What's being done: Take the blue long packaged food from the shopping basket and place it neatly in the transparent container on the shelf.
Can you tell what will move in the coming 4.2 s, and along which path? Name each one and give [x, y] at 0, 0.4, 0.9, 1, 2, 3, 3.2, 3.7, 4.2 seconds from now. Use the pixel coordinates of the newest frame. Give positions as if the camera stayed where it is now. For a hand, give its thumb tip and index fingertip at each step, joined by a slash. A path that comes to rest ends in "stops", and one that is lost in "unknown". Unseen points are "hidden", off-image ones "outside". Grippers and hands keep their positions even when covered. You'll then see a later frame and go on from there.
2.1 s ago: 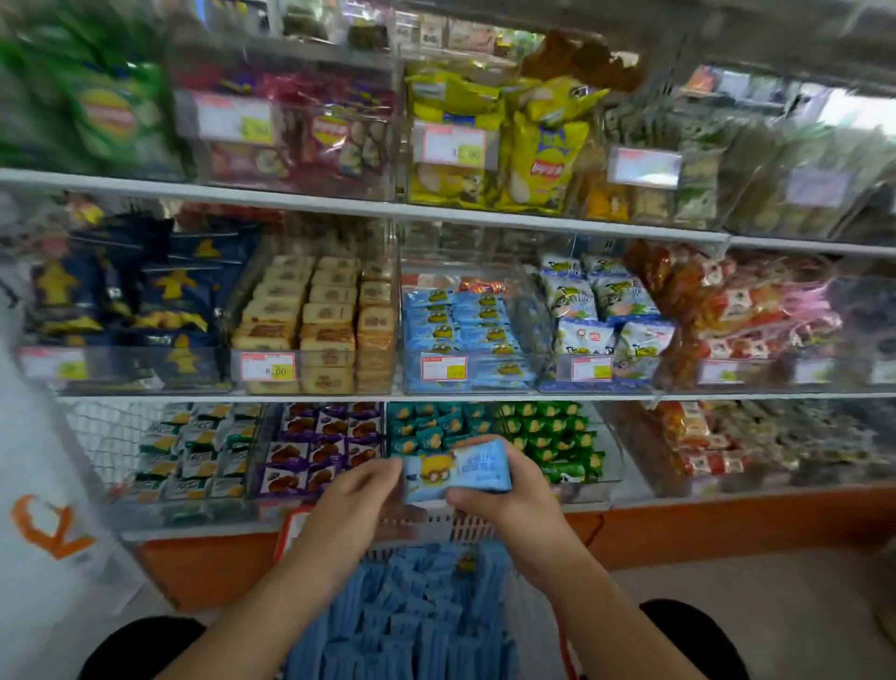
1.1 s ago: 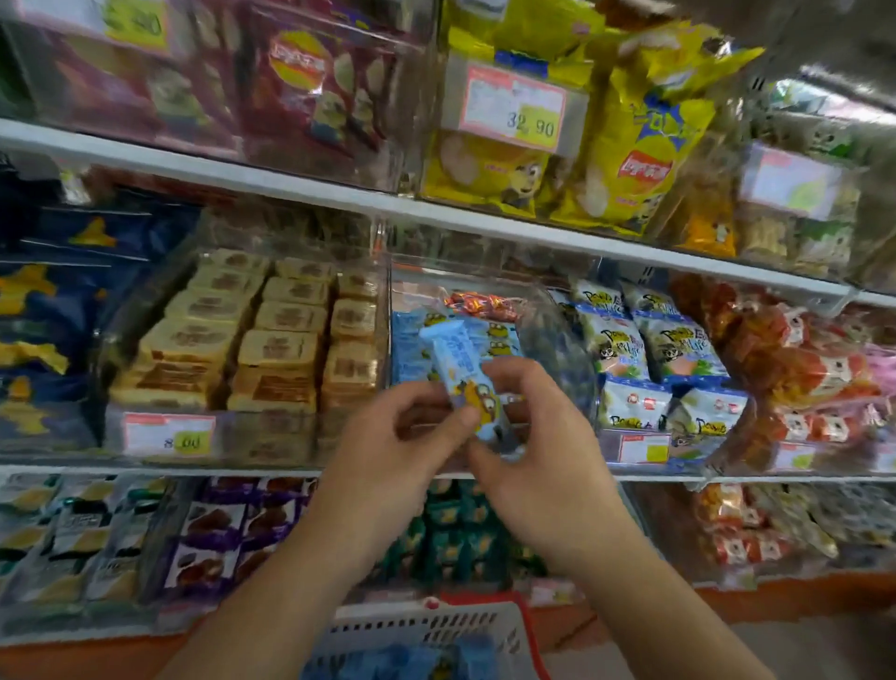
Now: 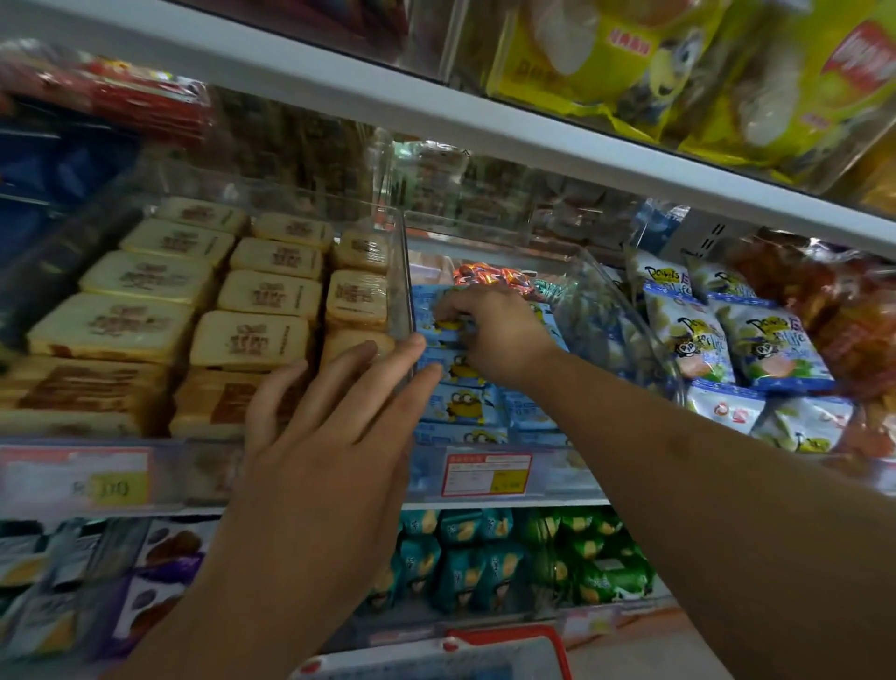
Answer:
blue Minion snack packet: hidden hidden hidden outside outside [594, 611] [631, 389] [433, 331] [431, 326]
left hand: [390, 446]/[423, 374] [387, 517]/[423, 456] outside/[424, 645] outside/[424, 635] [480, 667]/[482, 644] [498, 599]/[522, 547] [451, 466]/[482, 395] [412, 507]/[425, 453] [410, 513]/[426, 445]
right hand: [476, 346]/[443, 316] [540, 454]/[519, 435] outside outside [481, 667]/[478, 618] [594, 652]/[573, 593] [631, 438]/[649, 392] [447, 371]/[432, 338] [455, 357]/[434, 331]

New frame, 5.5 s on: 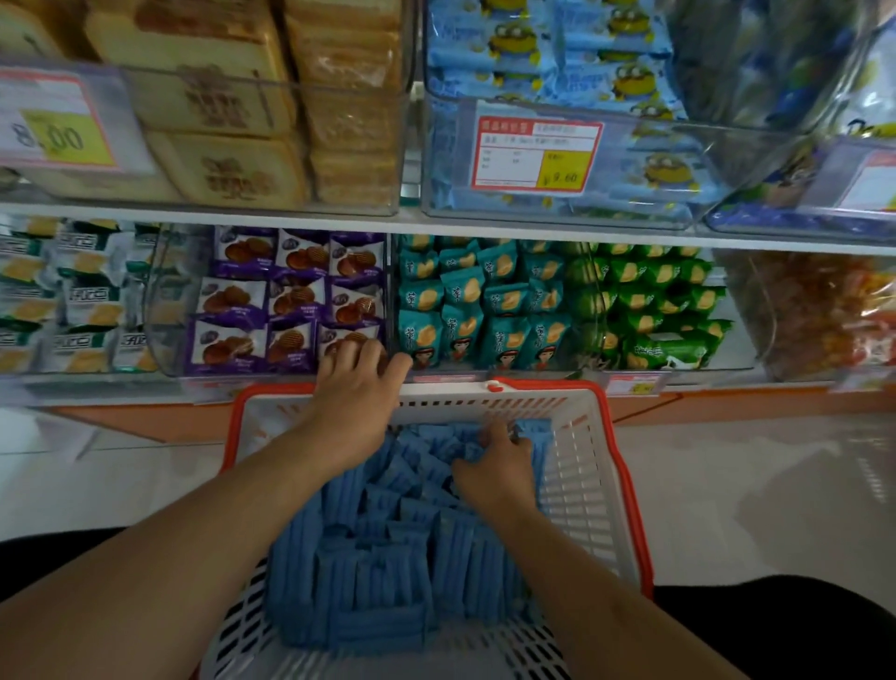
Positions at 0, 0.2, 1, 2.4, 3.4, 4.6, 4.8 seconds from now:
blue Minion snack packet: hidden [486, 458] [554, 389] outside [641, 33] hidden hidden
left hand: [375, 402]/[399, 357] [375, 410]/[399, 359] [388, 398]/[418, 327] outside [660, 50]/[657, 34] [537, 466]/[528, 437] [537, 451]/[523, 436]
right hand: [461, 463]/[478, 431] [481, 481]/[479, 441] [574, 417]/[578, 396] [735, 216]/[858, 67] [725, 248]/[858, 78] [574, 447]/[569, 439] [574, 446]/[568, 434]

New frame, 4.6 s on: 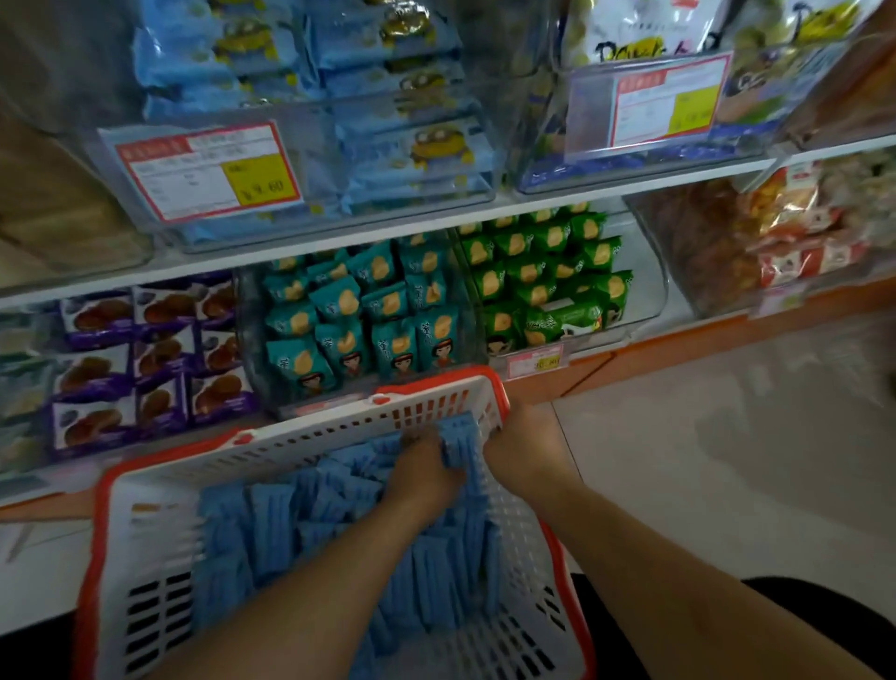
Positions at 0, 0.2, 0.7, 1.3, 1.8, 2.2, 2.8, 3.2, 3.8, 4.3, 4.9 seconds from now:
blue Minion snack packet: [454, 446] [457, 445] [422, 437] [356, 375] [398, 112] [258, 36] [285, 97] [281, 90] [228, 91] stops
blue Minion snack packet: hidden hidden hidden hidden hidden hidden hidden hidden [455, 445] [457, 434] [412, 435]
left hand: [461, 466]/[451, 436] [462, 449]/[449, 435] [424, 451]/[432, 432] [280, 441]/[348, 409] [402, 152]/outside [227, 52]/outside [271, 105]/[265, 52] [222, 29]/[248, 15] [400, 454]/[408, 448] [458, 435]/[453, 435] [390, 429]/[392, 405]
right hand: [488, 439]/[486, 431] [486, 439]/[484, 426] [491, 436]/[491, 437] [392, 306]/[380, 356] outside/[418, 76] [512, 166]/outside [528, 175]/outside [531, 185]/outside [471, 431]/[478, 435] [472, 417]/[474, 408] [482, 426]/[485, 421]

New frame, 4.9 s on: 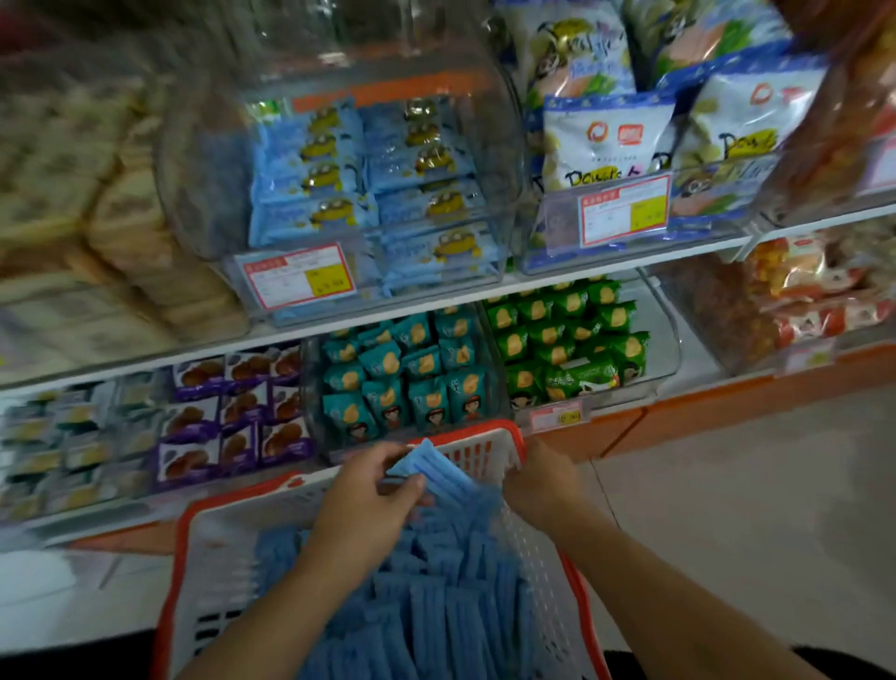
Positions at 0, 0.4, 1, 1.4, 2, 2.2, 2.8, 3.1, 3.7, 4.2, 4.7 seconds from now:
blue Minion snack packet: [440, 477] [387, 405] [406, 313] [400, 187] [444, 191] [446, 188] [432, 194] stops
blue Minion snack packet: hidden hidden hidden hidden hidden hidden [400, 539] [410, 513] [416, 497] [424, 503] [394, 430]
left hand: [421, 470]/[424, 450] [346, 457]/[353, 428] [418, 350]/[401, 293] [410, 243]/[398, 184] [414, 212]/[411, 189] [405, 203]/[401, 196] [446, 170]/[472, 162] [457, 372]/[471, 375] [423, 535]/[426, 510] [407, 511]/[412, 516] [329, 429]/[331, 428]
right hand: [507, 476]/[511, 471] [460, 360]/[420, 370] [446, 290]/[438, 282] [549, 214]/[550, 161] [532, 274]/[550, 167] [529, 273]/[551, 167] [544, 326]/[561, 192] [524, 399]/[537, 380] [508, 479]/[507, 476] [515, 479]/[507, 473] [481, 400]/[480, 421]

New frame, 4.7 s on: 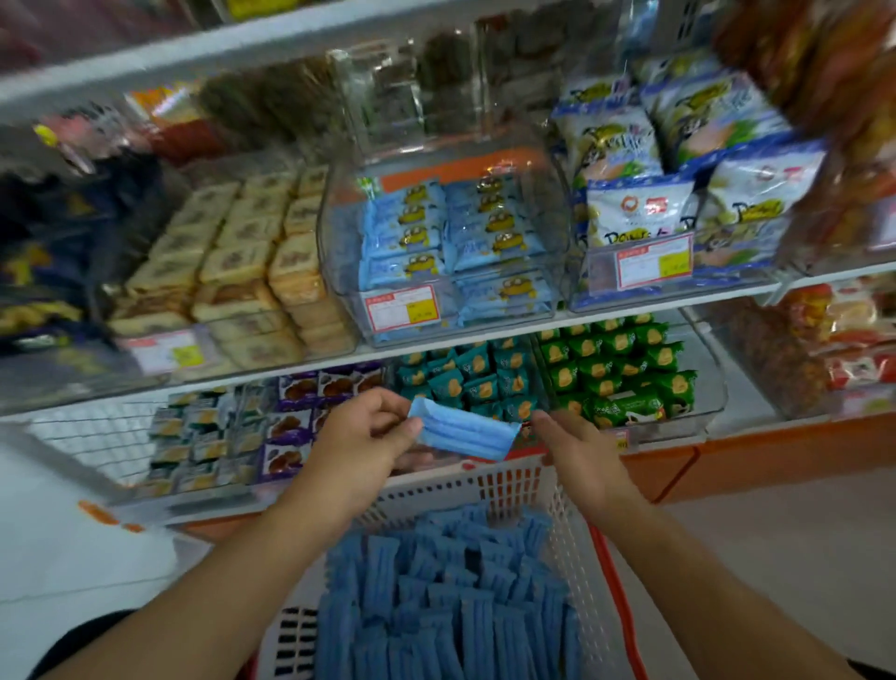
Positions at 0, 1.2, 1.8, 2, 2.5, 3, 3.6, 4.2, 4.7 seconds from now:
blue Minion snack packet: [463, 429] [495, 231] [514, 279] [512, 278] [504, 282] stops
blue Minion snack packet: hidden hidden hidden hidden hidden hidden [534, 529] [480, 456] [474, 377]
left hand: [414, 425]/[415, 424] [494, 252]/[486, 219] [517, 296]/[514, 269] [515, 269]/[522, 256] [527, 353]/[543, 354] [500, 520]/[507, 520] [524, 527]/[536, 523] [442, 485]/[477, 460] [466, 383]/[470, 377]
right hand: [534, 415]/[532, 436] [571, 320]/[585, 236] [575, 320]/[584, 235] [575, 322]/[586, 235] [575, 424]/[588, 409] [563, 491]/[565, 485] [560, 499]/[566, 476] [557, 485]/[580, 475] [505, 357]/[493, 368]

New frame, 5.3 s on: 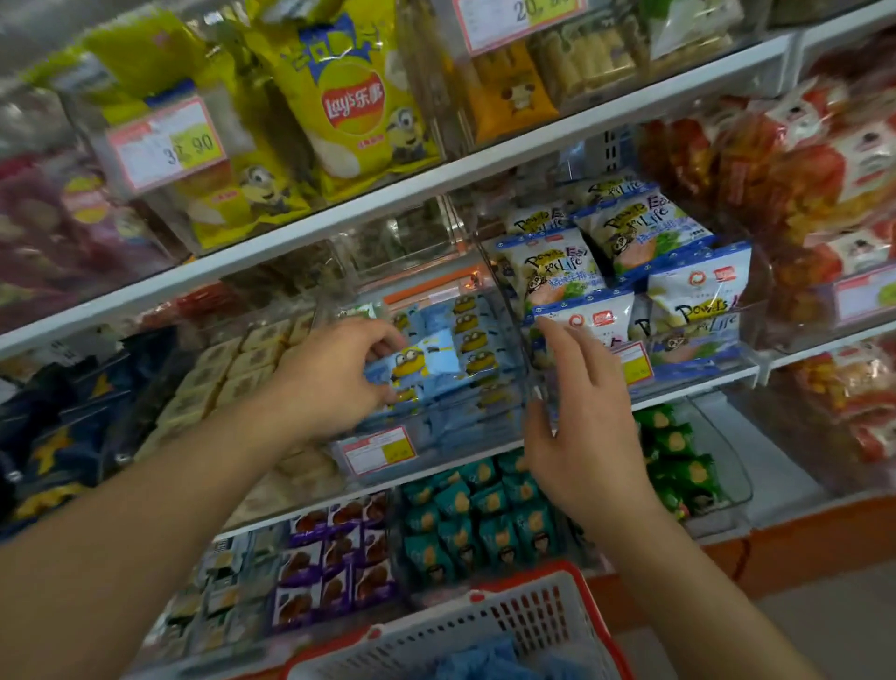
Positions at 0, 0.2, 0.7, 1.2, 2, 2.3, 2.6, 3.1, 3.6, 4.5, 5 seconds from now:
blue Minion snack packet: [412, 366] [394, 410] [415, 419] [423, 420] hidden hidden hidden hidden hidden hidden hidden
blue Minion snack packet: hidden hidden hidden hidden hidden [491, 647] [503, 641] [496, 648] [458, 559] [438, 408] [459, 288]
left hand: [402, 395]/[404, 349] [377, 428]/[393, 402] [405, 404]/[411, 402] [445, 383]/[439, 428] [493, 566]/[503, 564] outside/[501, 664] outside/[509, 628] outside/[477, 635] [425, 590]/[430, 565] [439, 437]/[430, 398] [454, 305]/[449, 288]
right hand: [535, 400]/[546, 325] [531, 411]/[533, 337] [529, 415]/[533, 337] [530, 416]/[532, 339] [571, 577]/[589, 564] [592, 635]/[596, 619] [593, 632]/[593, 611] [595, 634]/[595, 617] [537, 536]/[541, 547] [512, 453]/[531, 384] [532, 457]/[509, 370]

